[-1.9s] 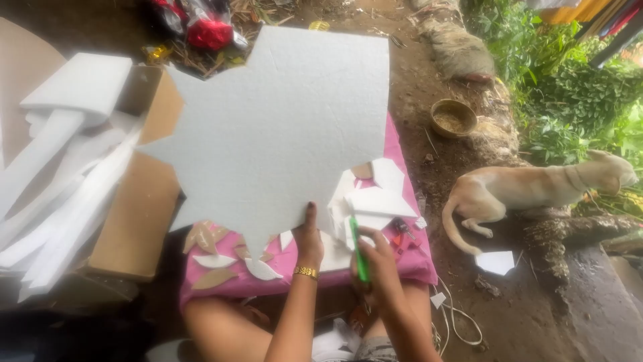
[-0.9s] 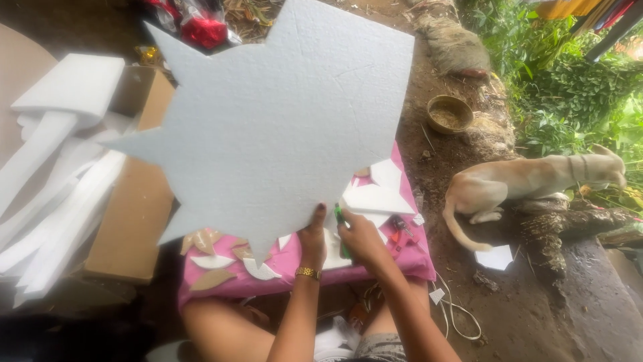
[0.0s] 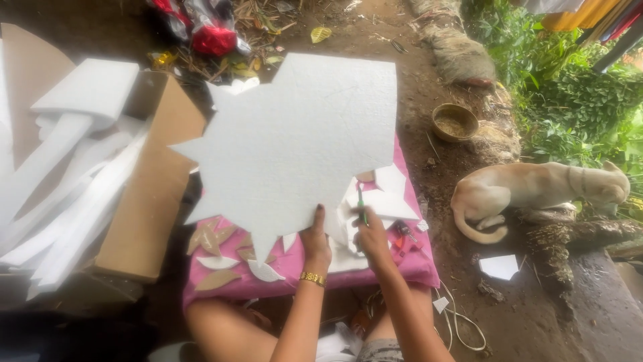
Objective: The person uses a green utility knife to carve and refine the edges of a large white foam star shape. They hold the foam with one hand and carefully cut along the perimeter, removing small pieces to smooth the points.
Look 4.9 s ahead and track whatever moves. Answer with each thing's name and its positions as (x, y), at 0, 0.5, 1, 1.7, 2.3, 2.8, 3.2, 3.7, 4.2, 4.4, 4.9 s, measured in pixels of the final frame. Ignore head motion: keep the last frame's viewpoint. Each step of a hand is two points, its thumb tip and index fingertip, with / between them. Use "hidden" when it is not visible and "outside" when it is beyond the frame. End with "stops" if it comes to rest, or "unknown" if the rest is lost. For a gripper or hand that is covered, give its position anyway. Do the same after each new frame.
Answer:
large white foam star: (285, 155) (299, 156) (289, 156) (284, 138) (293, 132) (288, 130) (289, 129) (292, 131) (293, 135) stops
green utility knife: (362, 208) (358, 231) (385, 200) (354, 267) (358, 258) (360, 259) (361, 251) (362, 250) (361, 246) (360, 241) (362, 239)
left hand: (322, 207)/(311, 213) (332, 196)/(321, 196) (321, 206)/(312, 208) (316, 208)/(314, 200) (323, 208)/(310, 191) (321, 206)/(310, 190) (324, 208)/(311, 189) (325, 209)/(311, 190) stops
right hand: (362, 220)/(354, 214) (345, 216)/(344, 216) (374, 211)/(371, 207) (351, 254)/(341, 247) (355, 243)/(348, 242) (356, 245)/(346, 239) (356, 238)/(347, 233) (355, 237)/(344, 233) (356, 234)/(344, 227) (356, 232)/(345, 224) (362, 234)/(349, 225)

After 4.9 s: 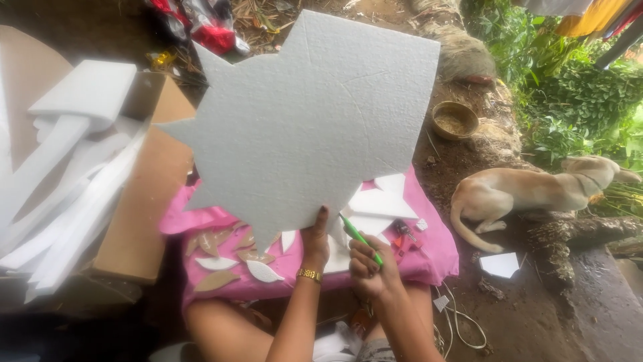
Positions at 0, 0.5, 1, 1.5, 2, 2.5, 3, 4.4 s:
large white foam star: (291, 138) (278, 142) (282, 129) (278, 125) (282, 124) (280, 128) (299, 148) (306, 158)
green utility knife: (360, 238) (378, 259) (363, 275) (363, 275) (364, 266) (370, 263) (362, 229) (366, 230)
left hand: (327, 207)/(313, 192) (314, 201)/(304, 195) (317, 201)/(309, 192) (318, 202)/(305, 190) (321, 204)/(306, 188) (321, 204)/(309, 191) (334, 201)/(308, 201) (337, 211)/(320, 205)
right hand: (360, 234)/(347, 225) (371, 244)/(363, 239) (359, 262)/(346, 252) (358, 262)/(347, 253) (359, 253)/(354, 252) (364, 248)/(354, 244) (345, 220)/(348, 222) (348, 224)/(353, 225)

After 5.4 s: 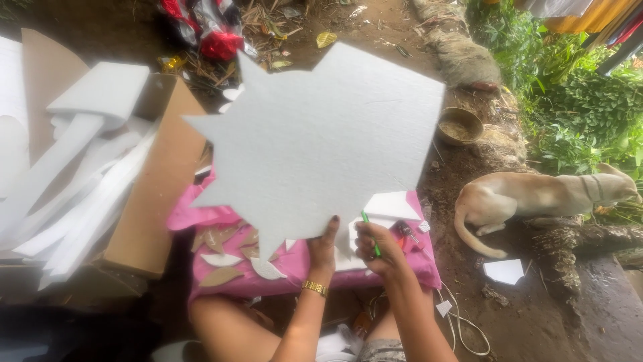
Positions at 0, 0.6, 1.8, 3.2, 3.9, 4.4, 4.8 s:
large white foam star: (305, 153) (286, 164) (274, 158) (283, 181) (283, 183) (272, 178) (270, 178)
green utility knife: (371, 233) (392, 222) (386, 239) hidden hidden (400, 240) (442, 212)
left hand: (340, 221)/(322, 215) (319, 230)/(310, 230) (331, 224)/(326, 224) (331, 227)/(330, 228) (331, 231)/(332, 230) (330, 229)/(340, 242) (318, 232)/(315, 230)
right hand: (353, 225)/(361, 228) (381, 213)/(383, 213) (374, 227)/(379, 230) (388, 221)/(391, 218) (388, 222)/(392, 221) (398, 214)/(402, 226) (428, 209)/(432, 201)

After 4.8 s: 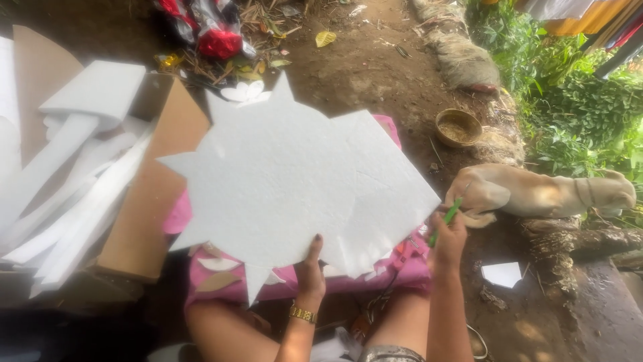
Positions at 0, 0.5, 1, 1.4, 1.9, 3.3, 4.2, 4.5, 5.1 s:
large white foam star: (271, 183) (302, 175) (345, 122) (345, 139) (357, 130) (303, 155) (299, 179) (311, 182) (295, 184)
green utility knife: (446, 220) (438, 201) (420, 230) (417, 236) (425, 231) (412, 244) (409, 224) (408, 231) (372, 260)
long angular white foam offcut: hidden hidden hidden (323, 236) (333, 245) hidden hidden hidden hidden
left hand: (320, 239)/(316, 236) (314, 243)/(303, 230) (329, 257)/(342, 233) (331, 247)/(328, 236) (330, 245)/(349, 228) (320, 204)/(323, 214) (314, 239)/(314, 244) (318, 240)/(316, 245) (312, 228)/(318, 243)
right hand: (432, 217)/(436, 209) (411, 211)/(413, 209) (391, 227)/(395, 225) (389, 231)/(392, 230) (401, 226)/(397, 225) (382, 243)/(393, 230) (388, 222)/(387, 227) (401, 217)/(388, 215) (373, 249)/(354, 248)

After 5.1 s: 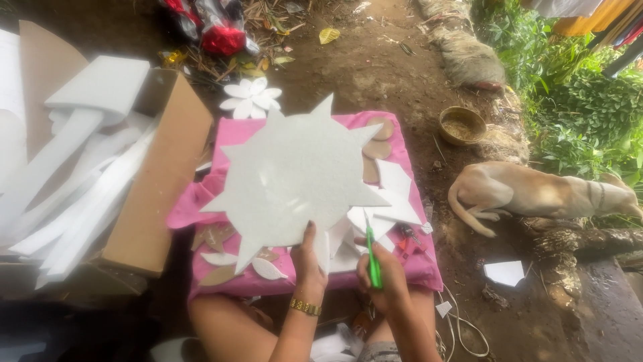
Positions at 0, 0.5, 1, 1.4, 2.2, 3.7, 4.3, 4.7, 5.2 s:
large white foam star: (294, 179) (276, 169) (274, 164) (273, 159) (276, 156) (273, 150) (273, 146) (276, 144) (284, 145)
green utility knife: (373, 255) (383, 250) (392, 245) (388, 243) (390, 238) (382, 227) (379, 225) stops
left hand: (312, 223)/(318, 238) (313, 227)/(308, 256) (313, 225)/(310, 252) (317, 225)/(312, 252) (328, 230)/(320, 235) (328, 226)/(318, 226) (331, 224)/(319, 224) stops
right hand: (374, 244)/(355, 243) (381, 239)/(367, 232) (389, 232)/(375, 227) (384, 231)/(368, 226) (382, 216)/(377, 236) (379, 213)/(367, 212) (375, 211)/(364, 209) (373, 206)/(359, 208) (373, 213)/(359, 209)

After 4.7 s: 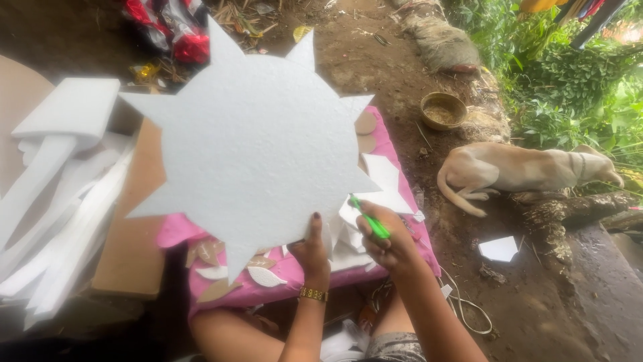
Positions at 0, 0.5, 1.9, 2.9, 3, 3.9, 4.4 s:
large white foam star: (260, 151) (268, 151) (264, 156) (249, 156) (252, 155) (251, 140) (258, 134)
green utility knife: (370, 219) (369, 221) (357, 224) (358, 231) (355, 232) (347, 245) (354, 242)
left hand: (326, 222)/(315, 223) (325, 220)/(317, 224) (321, 219)/(320, 225) (313, 206)/(308, 224) (307, 205)/(304, 222) (315, 214)/(314, 218) (315, 211)/(310, 211)
right hand: (363, 203)/(349, 207) (364, 210)/(350, 208) (359, 220)/(348, 215) (359, 220)/(347, 219) (359, 222)/(346, 224) (341, 240)/(334, 224) (348, 238)/(340, 227)

